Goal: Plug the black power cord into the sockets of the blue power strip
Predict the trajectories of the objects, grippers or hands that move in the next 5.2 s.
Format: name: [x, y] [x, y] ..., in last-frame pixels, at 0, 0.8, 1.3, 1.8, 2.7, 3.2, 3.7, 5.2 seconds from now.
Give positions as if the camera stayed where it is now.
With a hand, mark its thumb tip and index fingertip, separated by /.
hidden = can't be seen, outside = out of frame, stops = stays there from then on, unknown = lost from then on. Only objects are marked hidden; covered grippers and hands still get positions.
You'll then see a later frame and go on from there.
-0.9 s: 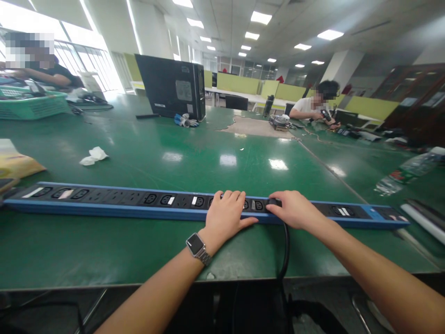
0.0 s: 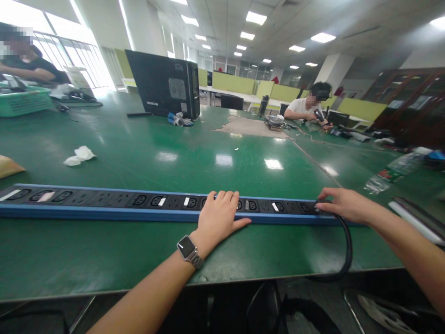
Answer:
black power cord with plug: [322, 205] [288, 194] [161, 203] [170, 205] [222, 203] [223, 194] [274, 205] [323, 208]
left hand: [250, 221]/[240, 195] [257, 223]/[255, 189] [173, 202]/[169, 189] [170, 209]/[179, 196] [221, 206]/[225, 196] [221, 199]/[228, 186] [245, 217]/[242, 192] [246, 219]/[242, 196]
right hand: [317, 206]/[320, 204] [282, 200]/[281, 192] [269, 199]/[272, 194] [273, 203]/[271, 200] [275, 203]/[271, 200] [274, 194]/[271, 197] [270, 201]/[269, 207] [320, 207]/[320, 206]

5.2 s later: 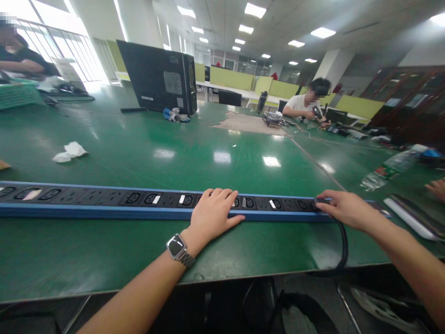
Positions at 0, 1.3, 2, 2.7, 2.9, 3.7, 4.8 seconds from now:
black power cord with plug: [321, 204] [162, 202] [207, 202] [213, 196] [215, 198] [267, 199] [288, 190]
left hand: [243, 216]/[238, 193] [179, 203]/[185, 186] [217, 203]/[221, 188] [219, 199]/[220, 184] [223, 202]/[225, 187] [259, 205]/[273, 174] [241, 207]/[239, 194]
right hand: [317, 204]/[317, 202] [278, 202]/[276, 198] [279, 203]/[276, 197] [280, 202]/[276, 197] [280, 202]/[276, 197] [266, 199]/[263, 189] [287, 186]/[286, 185]

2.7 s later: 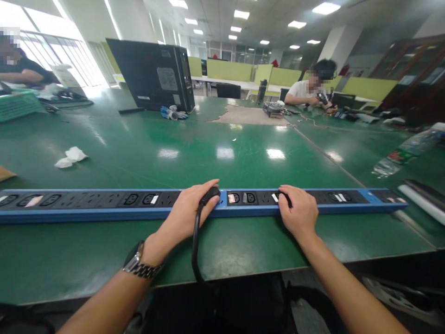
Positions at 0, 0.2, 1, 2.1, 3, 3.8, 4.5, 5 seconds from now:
black power cord with plug: [211, 194] [213, 196] [266, 194] [289, 183] [323, 196] [154, 198] [213, 196] [213, 189]
left hand: [217, 196]/[218, 181] [221, 199]/[223, 183] [258, 200]/[272, 167] [241, 203]/[238, 190] [239, 202]/[238, 189] [160, 204]/[160, 192] [216, 198]/[217, 187] [217, 195]/[218, 186]
right hand: [283, 196]/[278, 191] [282, 195]/[278, 191] [265, 195]/[263, 184] [289, 178]/[287, 177] [323, 190]/[324, 190] [280, 196]/[277, 193] stops

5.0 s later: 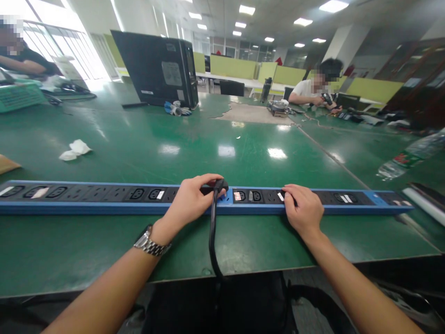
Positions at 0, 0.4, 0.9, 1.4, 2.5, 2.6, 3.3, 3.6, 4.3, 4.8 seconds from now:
black power cord with plug: [219, 186] [215, 185] [224, 194] [243, 181] [323, 186] [332, 192] [324, 195] [329, 196] [277, 192] [156, 196]
left hand: [224, 192]/[224, 184] [223, 190]/[223, 183] [225, 196]/[228, 187] [243, 188]/[240, 166] [255, 214]/[247, 186] [255, 214]/[247, 186] [254, 214]/[246, 186] [255, 217]/[248, 184] [261, 211]/[257, 178] [164, 202]/[162, 188]
right hand: [288, 194]/[282, 191] [287, 194]/[282, 191] [287, 194]/[282, 191] [289, 179]/[281, 180] [317, 187]/[317, 181] [324, 192]/[324, 189] [322, 197]/[324, 195] [327, 189]/[333, 189] [277, 198]/[275, 185] [295, 198]/[297, 190]

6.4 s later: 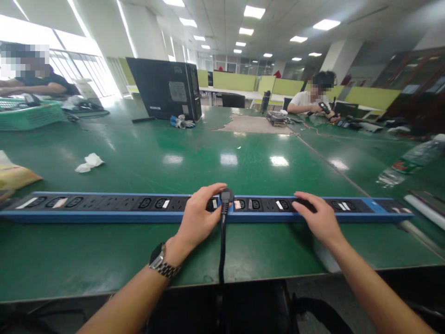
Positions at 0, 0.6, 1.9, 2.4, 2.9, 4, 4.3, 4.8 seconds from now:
black power cord with plug: [226, 197] [278, 200] [331, 204] [274, 206] [167, 199] stops
left hand: [227, 203]/[228, 187] [250, 211]/[245, 194] [255, 212]/[244, 196] [263, 227]/[267, 198] [172, 203]/[169, 191] [177, 206]/[177, 193] stops
right hand: [296, 200]/[295, 195] [276, 196]/[271, 198] [330, 203]/[329, 202] [277, 209]/[275, 200] [262, 206]/[272, 183] [253, 221]/[264, 191] [322, 227]/[286, 197] [319, 231]/[274, 204]

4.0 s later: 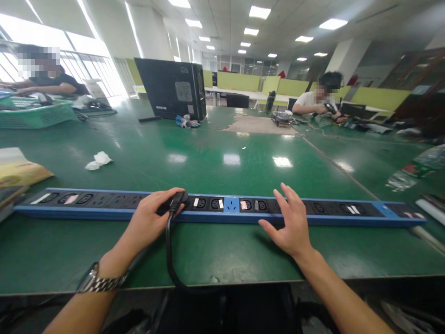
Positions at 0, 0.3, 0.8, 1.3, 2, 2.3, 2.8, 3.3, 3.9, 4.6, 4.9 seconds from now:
black power cord with plug: [178, 199] [179, 201] [178, 200] [178, 200] [255, 232] [257, 220] [251, 224] [246, 225] [247, 225] [177, 193] [167, 198]
left hand: [184, 205]/[183, 192] [184, 206]/[183, 193] [185, 206]/[183, 193] [185, 207]/[183, 194] [268, 256]/[261, 219] [278, 254]/[257, 178] [280, 234]/[259, 173] [264, 233]/[253, 186] [266, 229]/[247, 180] [197, 193]/[186, 180] [184, 201]/[175, 194]
right hand: [260, 222]/[271, 192] [333, 231]/[294, 199] [329, 234]/[281, 205] [324, 233]/[274, 207] [299, 204]/[252, 186] [280, 210]/[251, 181] [281, 224]/[246, 185] [272, 229]/[240, 192] [270, 222]/[239, 191] [256, 227]/[255, 247] [249, 232]/[249, 250]

